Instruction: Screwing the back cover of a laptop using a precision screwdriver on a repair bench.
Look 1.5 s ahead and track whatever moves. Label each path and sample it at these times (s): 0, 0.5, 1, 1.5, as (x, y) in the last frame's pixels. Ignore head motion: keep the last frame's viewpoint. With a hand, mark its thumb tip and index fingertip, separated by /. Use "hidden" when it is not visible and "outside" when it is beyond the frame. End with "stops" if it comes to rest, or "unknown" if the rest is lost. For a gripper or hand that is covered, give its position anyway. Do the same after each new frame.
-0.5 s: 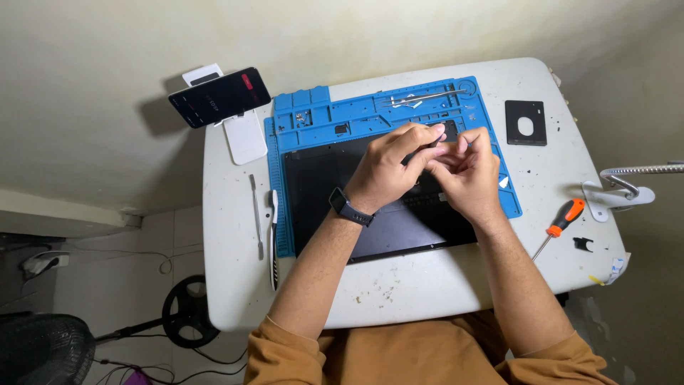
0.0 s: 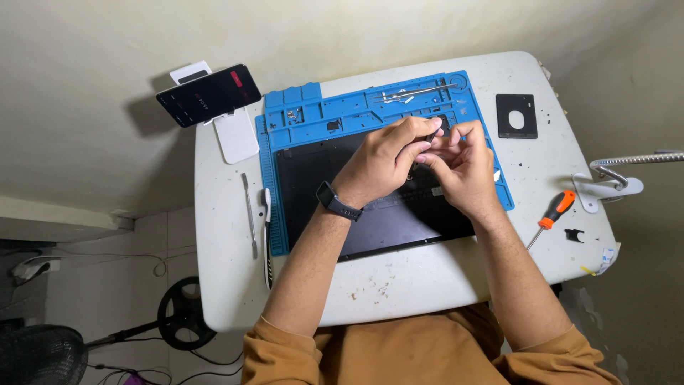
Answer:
precision screwdriver: (427, 139) (422, 135) (400, 141) (341, 194)
left hand: (430, 142)/(439, 129) (424, 137)/(428, 122) (414, 143)/(414, 125) (326, 197)/(323, 192)
right hand: (421, 154)/(451, 142) (423, 150)/(442, 144) (404, 156)/(432, 140) (378, 189)/(377, 183)

